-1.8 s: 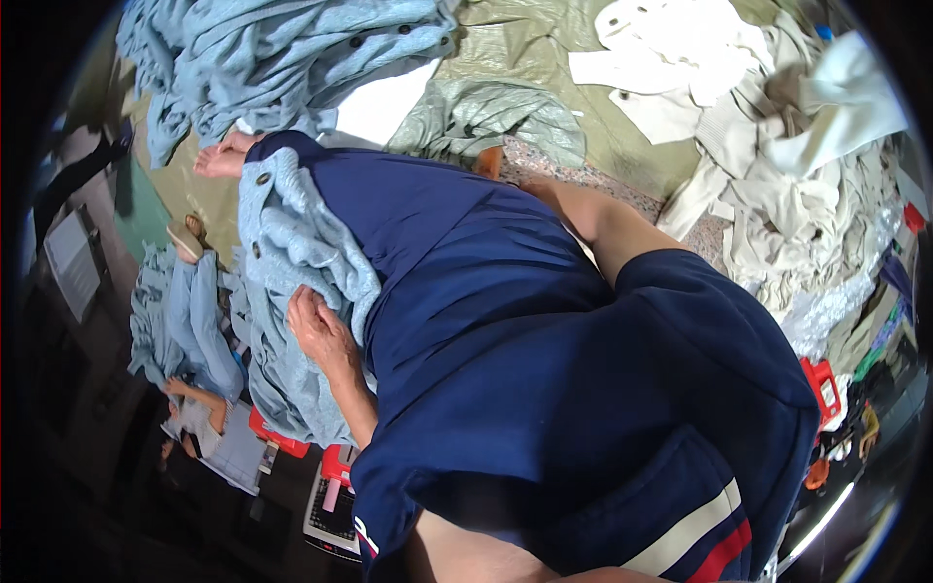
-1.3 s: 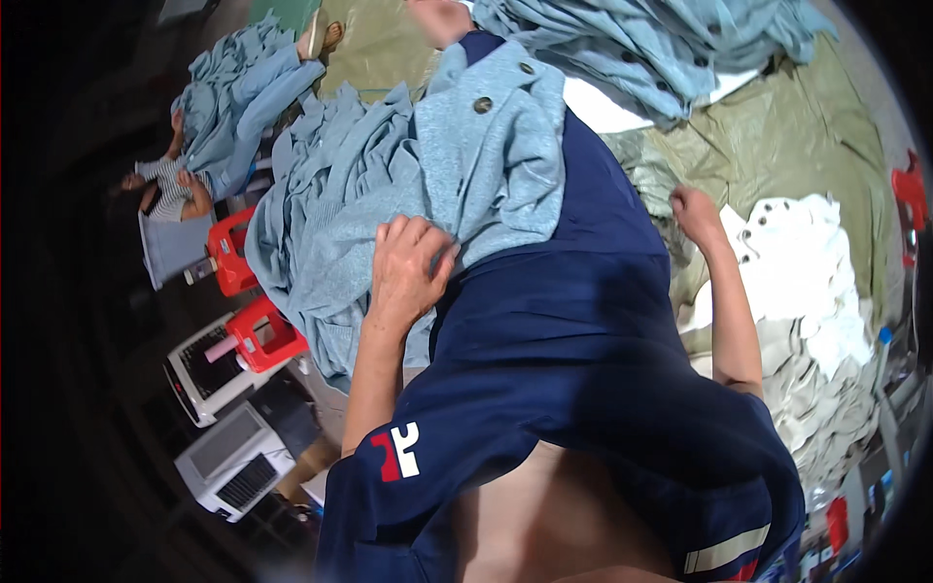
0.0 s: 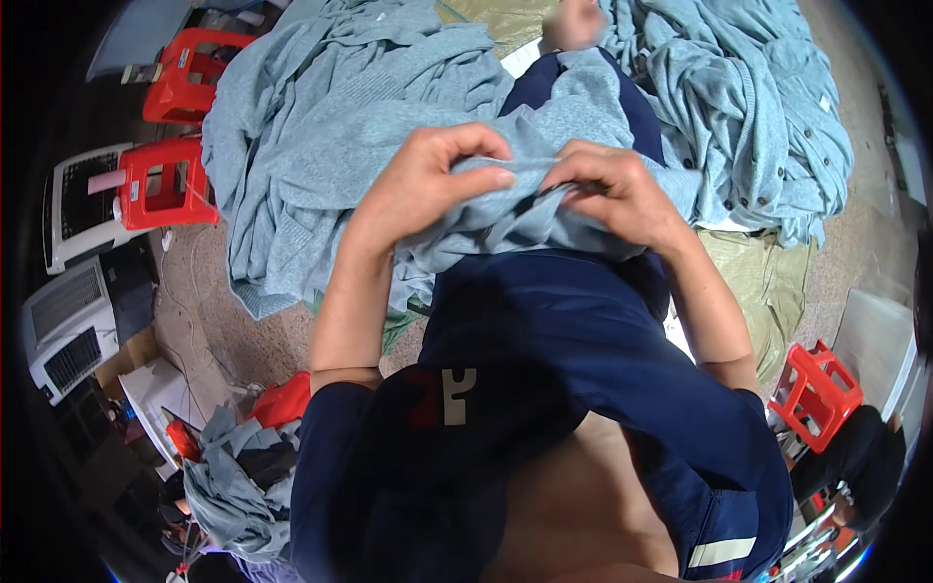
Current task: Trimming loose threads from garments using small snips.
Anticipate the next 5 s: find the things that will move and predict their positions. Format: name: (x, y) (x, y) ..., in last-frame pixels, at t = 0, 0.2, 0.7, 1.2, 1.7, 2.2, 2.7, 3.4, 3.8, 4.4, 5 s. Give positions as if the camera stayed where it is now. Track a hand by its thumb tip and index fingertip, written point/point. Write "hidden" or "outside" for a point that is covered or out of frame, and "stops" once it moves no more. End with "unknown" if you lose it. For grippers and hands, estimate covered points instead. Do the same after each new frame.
small black thread snips: hidden (606, 167) (582, 224) (569, 182) (574, 178) (590, 209) (611, 253) (631, 242) (637, 238) (585, 204) (562, 218)
light blue buttoned cardigan: (488, 168) (482, 176) (460, 127) (485, 127) (492, 130) (501, 165) (524, 185) (538, 78) (525, 140) (523, 131) (578, 138)
left hand: (512, 183)/(506, 171) (478, 175)/(473, 169) (545, 160)/(547, 148) (537, 193)/(530, 166) (537, 166)/(524, 166) (439, 216)/(429, 208) (552, 149)/(556, 138) (266, 51)/(274, 23) (532, 223)/(532, 197) (562, 189)/(562, 180) (543, 192)/(542, 181)
right hand: (569, 205)/(552, 185) (583, 180)/(564, 160) (570, 182)/(565, 164) (545, 187)/(548, 164) (553, 174)/(560, 163) (607, 195)/(612, 178) (599, 194)/(595, 173) (808, 118)/(818, 112) (640, 241)/(636, 214) (582, 204)/(581, 190) (570, 209)/(572, 195)

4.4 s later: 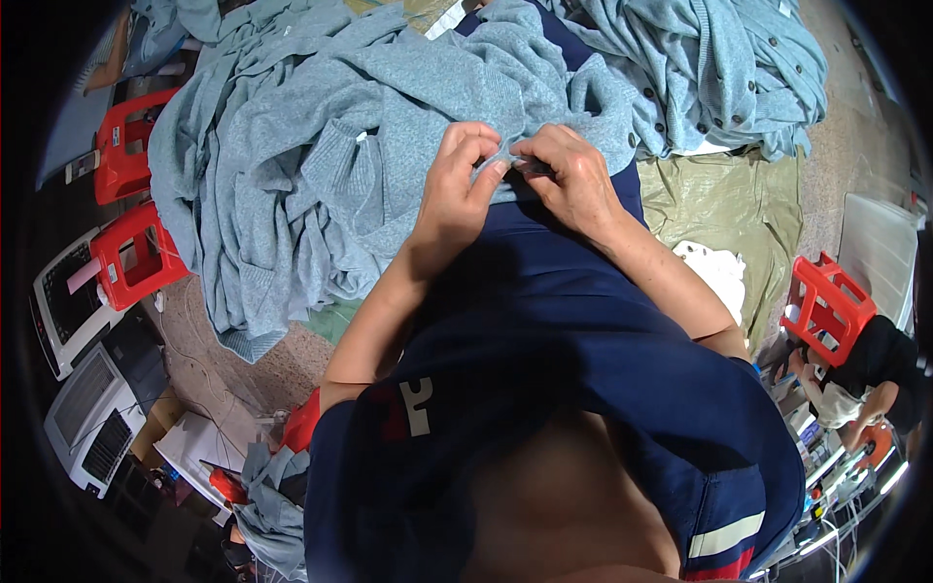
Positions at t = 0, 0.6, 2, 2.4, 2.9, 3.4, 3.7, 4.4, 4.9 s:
small black thread snips: (534, 169) (509, 193) (539, 178) (530, 200) (707, 146) (607, 151) (585, 155) (546, 183) (505, 213)
light blue buttoned cardigan: (445, 109) (507, 100) (445, 119) (440, 116) (468, 113) (436, 121) (430, 127) (413, 146) (413, 121)
left hand: (502, 161)/(501, 151) (483, 170)/(480, 157) (491, 166)/(492, 170) (500, 166)/(501, 158) (387, 178)/(401, 153) (390, 191)/(398, 178) (419, 207)/(417, 194) (351, 172)/(341, 167) (458, 175)/(450, 155)
right hand: (531, 170)/(526, 155) (517, 180)/(513, 166) (520, 176)/(526, 168) (525, 177)/(528, 173) (659, 142)/(659, 138) (607, 156)/(593, 130) (593, 157)/(577, 136) (542, 254)/(508, 253) (485, 177)/(477, 167)

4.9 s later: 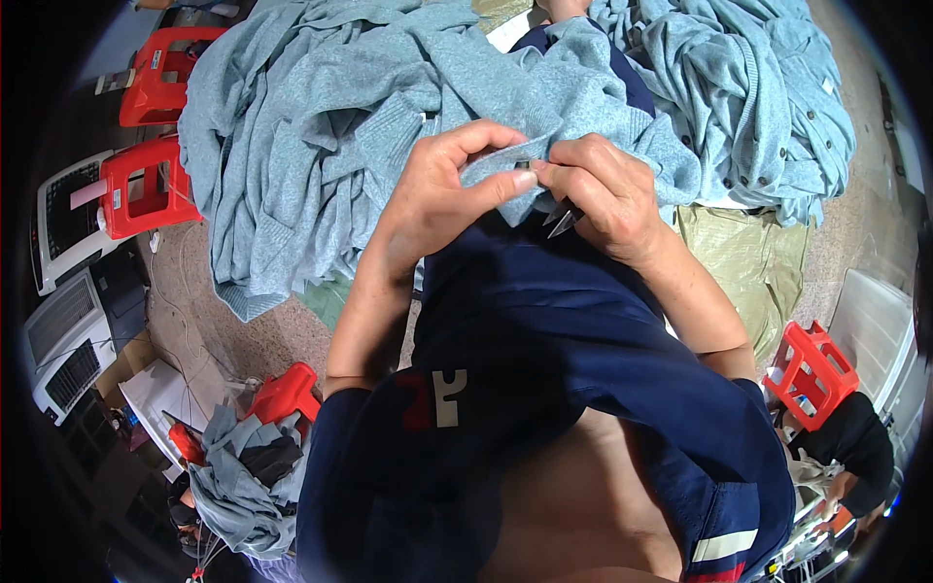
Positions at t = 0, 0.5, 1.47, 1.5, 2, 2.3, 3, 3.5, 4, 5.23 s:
small black thread snips: (563, 219) (568, 171) (647, 152) (649, 149) (556, 223) (557, 186) (574, 158) (582, 168) hidden (573, 167)
light blue buttoned cardigan: (496, 109) (491, 94) (492, 118) (490, 117) (487, 91) (487, 94) (492, 97) (500, 121) (498, 133) (483, 101)
left hand: (528, 172)/(522, 152) (523, 170)/(505, 149) (428, 179)/(422, 174) (425, 173)/(421, 168) (523, 166)/(520, 145) (512, 195)/(509, 160) (530, 183)/(502, 165) (472, 180)/(457, 166) (383, 235)/(369, 214) (507, 189)/(481, 173)
right hand: (550, 181)/(548, 169) (550, 167)/(547, 146) (643, 158)/(628, 132) (648, 153)/(632, 124) (546, 181)/(542, 167) (526, 181)/(525, 148) (543, 167)/(545, 151) (576, 167)/(574, 144) (637, 139)/(633, 121) (526, 173)/(543, 158)

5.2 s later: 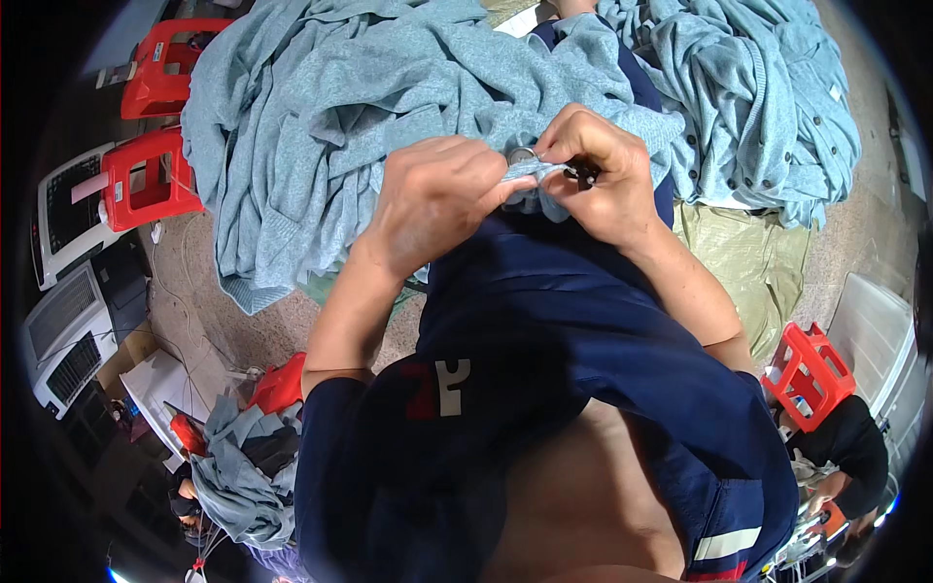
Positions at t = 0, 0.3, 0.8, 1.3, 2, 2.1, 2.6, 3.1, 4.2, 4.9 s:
small black thread snips: (583, 172) (587, 160) (660, 181) (574, 228) (564, 179) (569, 175) (493, 163) hidden hidden hidden
light blue buttoned cardigan: (496, 102) (501, 109) (515, 133) (496, 96) (492, 96) (502, 93) (556, 87) outside hidden hidden
light blue buttoned cardigan: hidden hidden hidden hidden hidden hidden hidden (310, 81) (270, 109) hidden
left hand: (516, 191)/(492, 174) (485, 158)/(461, 155) (417, 220)/(405, 206) (515, 154)/(512, 139) (513, 199)/(502, 174) (505, 191)/(503, 174) (477, 159)/(480, 140) (378, 120)/(360, 96) (412, 58)/(410, 49) unknown
right hand: (536, 175)/(554, 163) (587, 173)/(581, 155) (627, 172)/(620, 151) (549, 179)/(549, 172) (532, 194)/(537, 178) (534, 190)/(542, 177) (517, 170)/(504, 139) (747, 50)/(743, 40) (657, 93)/(649, 87) unknown

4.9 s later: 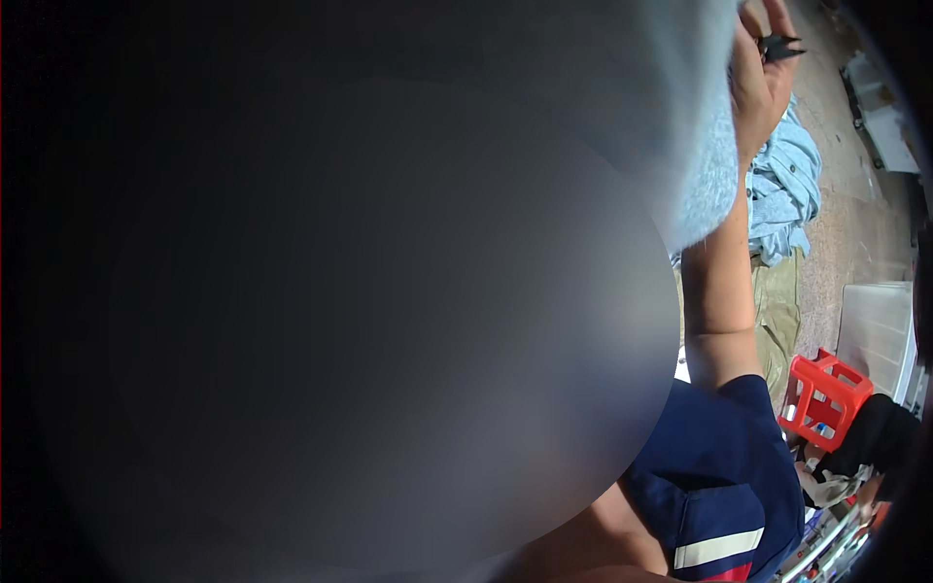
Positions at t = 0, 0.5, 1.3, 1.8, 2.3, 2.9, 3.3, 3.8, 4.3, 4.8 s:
small black thread snips: (777, 48) hidden hidden hidden hidden hidden (624, 167) (667, 154) (684, 158) (640, 202)
light blue buttoned cardigan: (671, 131) (486, 225) (482, 217) (485, 98) (502, 170) (517, 241) (498, 235) (483, 217) (507, 227) (491, 206)
left hand: (178, 159)/(274, 44) (350, 231)/(342, 226) (380, 266)/(372, 253) (132, 124)/(119, 117) unknown
right hand: (748, 20)/outside (604, 163)/(613, 142) (527, 120)/(518, 104) unknown

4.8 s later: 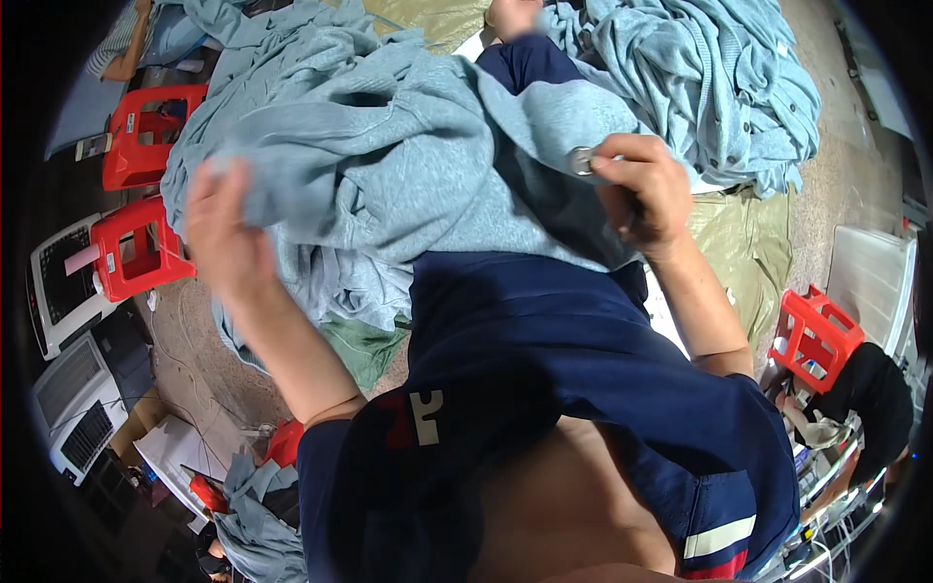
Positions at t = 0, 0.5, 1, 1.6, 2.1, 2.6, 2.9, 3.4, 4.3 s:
small black thread snips: (635, 142) (550, 236) (536, 189) (545, 217) (555, 251) (549, 291) (545, 316) (531, 268) (542, 187)
light blue buttoned cardigan: (452, 168) (441, 143) (435, 144) (449, 145) (450, 148) (460, 183) (447, 159) (438, 149) (442, 148)
left hand: (237, 169)/(233, 151) (515, 195)/(503, 168) (501, 206)/(493, 173) (494, 205)/(483, 202) (451, 218)/(448, 207) (246, 253)/(249, 214) (430, 210)/(421, 199) (481, 200)/(486, 194) (491, 204)/(466, 195)
right hand: (599, 165)/(605, 157) (529, 202)/(537, 195) (512, 194)/(513, 176) (519, 199)/(529, 188) (536, 221)/(526, 201) (669, 168)/(661, 153) (546, 265)/(532, 251) (509, 220)/(501, 212) (510, 193)/(508, 176)

